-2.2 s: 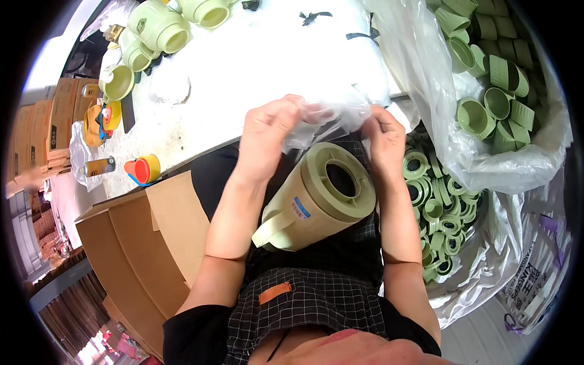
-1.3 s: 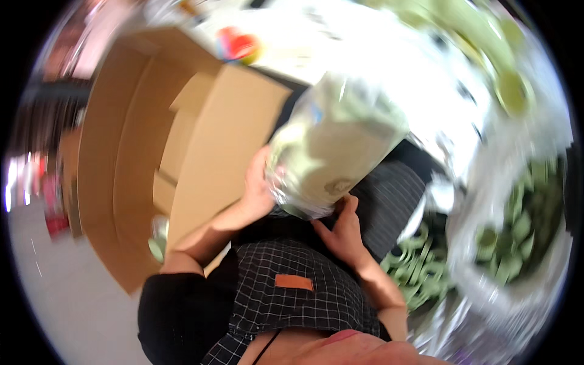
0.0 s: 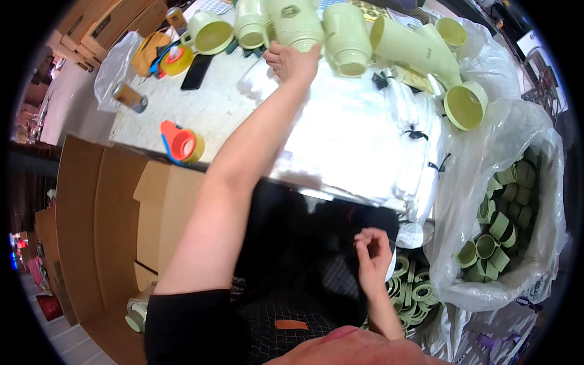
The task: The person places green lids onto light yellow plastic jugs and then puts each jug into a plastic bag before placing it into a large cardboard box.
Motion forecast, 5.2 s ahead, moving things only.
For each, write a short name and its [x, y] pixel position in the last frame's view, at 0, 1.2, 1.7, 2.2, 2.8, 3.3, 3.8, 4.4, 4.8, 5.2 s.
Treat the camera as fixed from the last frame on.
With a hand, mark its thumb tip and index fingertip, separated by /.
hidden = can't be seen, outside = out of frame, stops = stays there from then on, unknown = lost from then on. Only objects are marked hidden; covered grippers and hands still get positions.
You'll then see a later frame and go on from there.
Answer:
light yellow plastic jug: [296, 23] [343, 248] [329, 256] [311, 226] [305, 229] [344, 283] [333, 289] [338, 281] [351, 275] [351, 275]
green cup-shaped lid: hidden [470, 254] [379, 280] [306, 266] [247, 281] [272, 279] stops
green ring lid: hidden hidden hidden hidden [380, 292] [388, 274] [379, 283] [383, 278] [391, 272] [391, 272]
clear plastic bag: hidden hidden hidden hidden hidden hidden hidden [396, 202] [439, 218] [441, 246]
left hand: [316, 53]/[270, 49] [284, 221]/[295, 221] [278, 220]/[291, 221] [272, 180]/[287, 173] [286, 246]/[281, 223] [310, 278]/[318, 263] [319, 318]/[331, 290] [364, 168]/[363, 161] [389, 171]/[386, 182] [384, 206]/[391, 211]
right hand: [356, 242]/[360, 232] [470, 243]/[471, 248] [404, 311]/[426, 273] [375, 298]/[384, 277] [375, 286]/[382, 291] [369, 304]/[389, 267] [375, 293]/[384, 266] [385, 283]/[384, 262] [395, 213]/[400, 202] [410, 221]/[408, 218]

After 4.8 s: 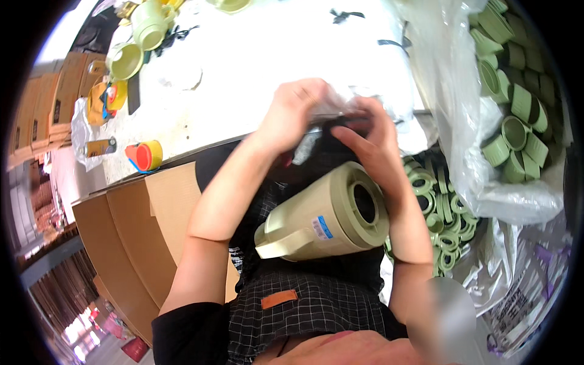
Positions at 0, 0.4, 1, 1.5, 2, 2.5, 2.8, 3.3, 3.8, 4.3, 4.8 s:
light yellow plastic jug: [319, 217] [319, 217] [319, 217] [285, 204] [154, 299] [188, 300] [176, 305] stops
green cup-shaped lid: [261, 239] [261, 239] [261, 239] [189, 295] [151, 322] [180, 313] [175, 312] stops
green ring lid: [360, 204] [360, 204] [360, 204] [299, 167] [154, 281] hidden hidden hidden hidden hidden hidden
clear plastic bag: [333, 105] [343, 137] [354, 157] [290, 198] [154, 297] [189, 297] [175, 298] stops
light yellow plastic jug: [124, 60] [124, 60] [124, 60] [124, 60] [124, 60] [124, 60] [124, 60] [134, 53] [147, 44] [305, 222] [303, 203]
left hand: [310, 76]/[320, 90] [320, 120]/[337, 121] [288, 128]/[291, 140] [251, 239]/[237, 222] [154, 296]/[148, 286] [186, 285]/[184, 278] [169, 168]/[159, 158] [122, 54]/[136, 54] [124, 115]/[132, 105] [229, 218]/[233, 180] [222, 199]/[237, 184]
right hand: [350, 120]/[354, 105] [373, 124]/[369, 120] [416, 134]/[419, 129] [310, 246]/[310, 225] [263, 254]/[252, 247] [281, 238]/[274, 231] [257, 206]/[245, 195] [273, 156]/[263, 141] [297, 97]/[284, 75] [394, 228]/[404, 220] [419, 220]/[419, 228]

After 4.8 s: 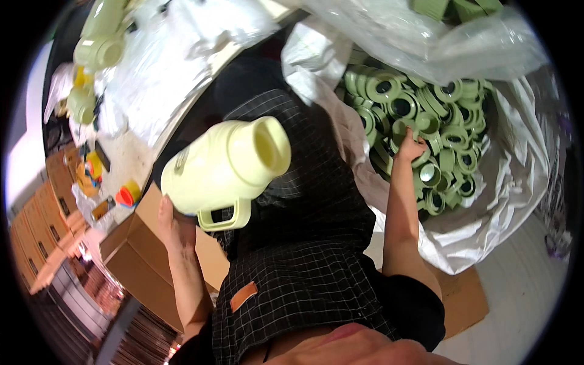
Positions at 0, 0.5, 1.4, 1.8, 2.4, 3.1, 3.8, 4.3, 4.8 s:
light yellow plastic jug: [224, 169] [226, 196] [246, 170] [234, 171] [220, 209] [233, 185] [225, 197] [219, 188] [220, 178]
green cup-shaped lid: [406, 132] [277, 172] hidden hidden hidden hidden hidden hidden [216, 228]
green ring lid: hidden hidden hidden [364, 104] [172, 226] [183, 176] [166, 204] [155, 188] [161, 156]
left hand: [163, 198]/[174, 181] [177, 205]/[189, 194] [195, 194]/[194, 178] [194, 209]/[197, 177] [206, 206]/[203, 185] [224, 204]/[205, 183] [202, 209]/[201, 184] [173, 243]/[155, 223] [155, 73]/[158, 73]
right hand: [407, 127]/[414, 136] [276, 213]/[242, 150] [363, 111]/[375, 105] [362, 112]/[369, 105] [238, 232]/[215, 183] [226, 176]/[225, 129] [211, 204]/[216, 157] [197, 178]/[201, 142] [205, 137]/[208, 122]

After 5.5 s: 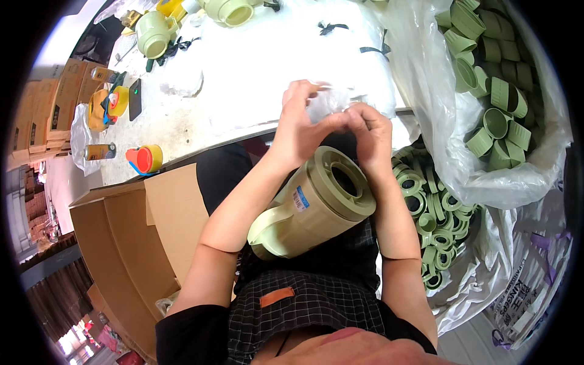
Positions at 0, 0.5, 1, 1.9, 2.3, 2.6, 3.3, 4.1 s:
light yellow plastic jug: [308, 206] [308, 206] [308, 206] [308, 206] [308, 206] [268, 191] [215, 273] hidden
green cup-shaped lid: [260, 246] [260, 246] [260, 246] [260, 246] [260, 246] [260, 261] [212, 290] hidden
green ring lid: [343, 181] [343, 181] [343, 181] [343, 181] [278, 165] [244, 157] hidden hidden
clear plastic bag: [328, 102] [346, 117] [338, 115] [343, 127] [387, 163] [265, 178] [214, 263] hidden
light yellow plastic jug: [228, 9] [228, 9] [228, 9] [228, 9] [228, 9] [228, 9] [228, 9] outside
left hand: [340, 113]/[327, 91] [335, 128]/[337, 129] [296, 112]/[291, 107] [314, 177]/[317, 174] [328, 206]/[331, 181] [244, 241]/[227, 223] [197, 281]/[197, 281] [183, 179]/[169, 162]
right hand: [348, 109]/[342, 121] [352, 110]/[356, 122] [420, 128]/[424, 126] [383, 89]/[383, 86] [384, 189]/[390, 173] [302, 235]/[298, 207] [273, 253]/[265, 239] [241, 14]/outside

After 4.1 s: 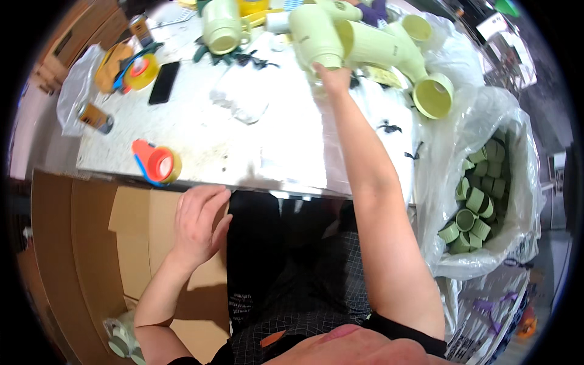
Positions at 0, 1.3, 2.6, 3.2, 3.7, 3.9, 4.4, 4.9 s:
light yellow plastic jug: [317, 36] [342, 259] [338, 251] [344, 286] [343, 284] [341, 295] [336, 290] [340, 272]
green cup-shaped lid: hidden [415, 262] hidden hidden hidden [289, 304] [285, 298] [300, 287]
green ring lid: hidden hidden [375, 259] [384, 272] [383, 269] [381, 283] [379, 279] [383, 259]
left hand: [219, 215]/[218, 193] [287, 257]/[294, 244] [314, 265]/[299, 240] [314, 278]/[320, 257] [322, 298]/[322, 270] [322, 308]/[326, 282] [321, 308]/[326, 282] [323, 160]/[320, 154]
right hand: [310, 66]/[335, 60] [407, 274]/[422, 247] [383, 255]/[380, 254] [375, 303]/[377, 270] [417, 263]/[394, 239] [398, 220]/[363, 229] [378, 230]/[356, 226] [365, 218]/[347, 229]

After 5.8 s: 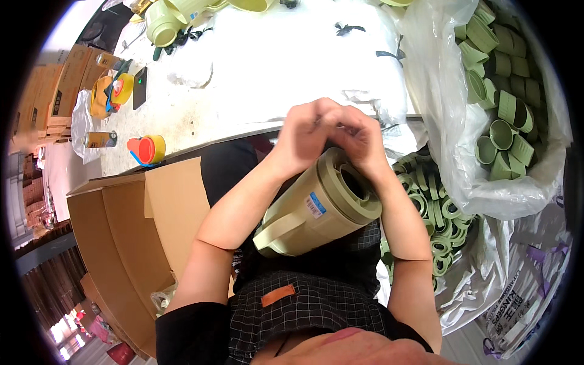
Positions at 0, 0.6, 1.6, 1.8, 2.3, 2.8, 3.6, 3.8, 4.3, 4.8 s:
light yellow plastic jug: [315, 208] [315, 208] [315, 208] [298, 192] [144, 256] [193, 285] hidden hidden hidden hidden
green cup-shaped lid: [264, 243] [264, 243] [264, 243] [262, 253] [153, 298] [193, 292] hidden hidden hidden hidden
green ring lid: [350, 185] [350, 185] [350, 185] [308, 161] [128, 226] hidden hidden hidden hidden hidden
clear plastic bag: [330, 119] [309, 101] [355, 154] [309, 174] [142, 251] [190, 276] hidden hidden hidden hidden
light yellow plastic jug: hidden outside outside outside outside [265, 27] [284, 88] [236, 83] [276, 147] [242, 157]
green cup-shaped lid: hidden hidden hidden hidden hidden hidden hidden [486, 88] [366, 142] [348, 195]
left hand: [329, 104]/[334, 116] [278, 59]/[244, 36] [311, 153]/[312, 132] [268, 223]/[257, 198] [141, 270]/[141, 260] [186, 274]/[192, 271] [266, 121]/[273, 108] [209, 129]/[214, 124] [205, 159]/[220, 145] [172, 191]/[175, 175]
right hand: [332, 123]/[336, 104] [342, 128]/[348, 111] [389, 189]/[388, 183] [319, 232]/[322, 212] [239, 304]/[212, 289] [288, 137]/[289, 117] [354, 68]/[339, 35] [475, 100]/[475, 88] [413, 132]/[388, 111] [375, 186]/[359, 165]

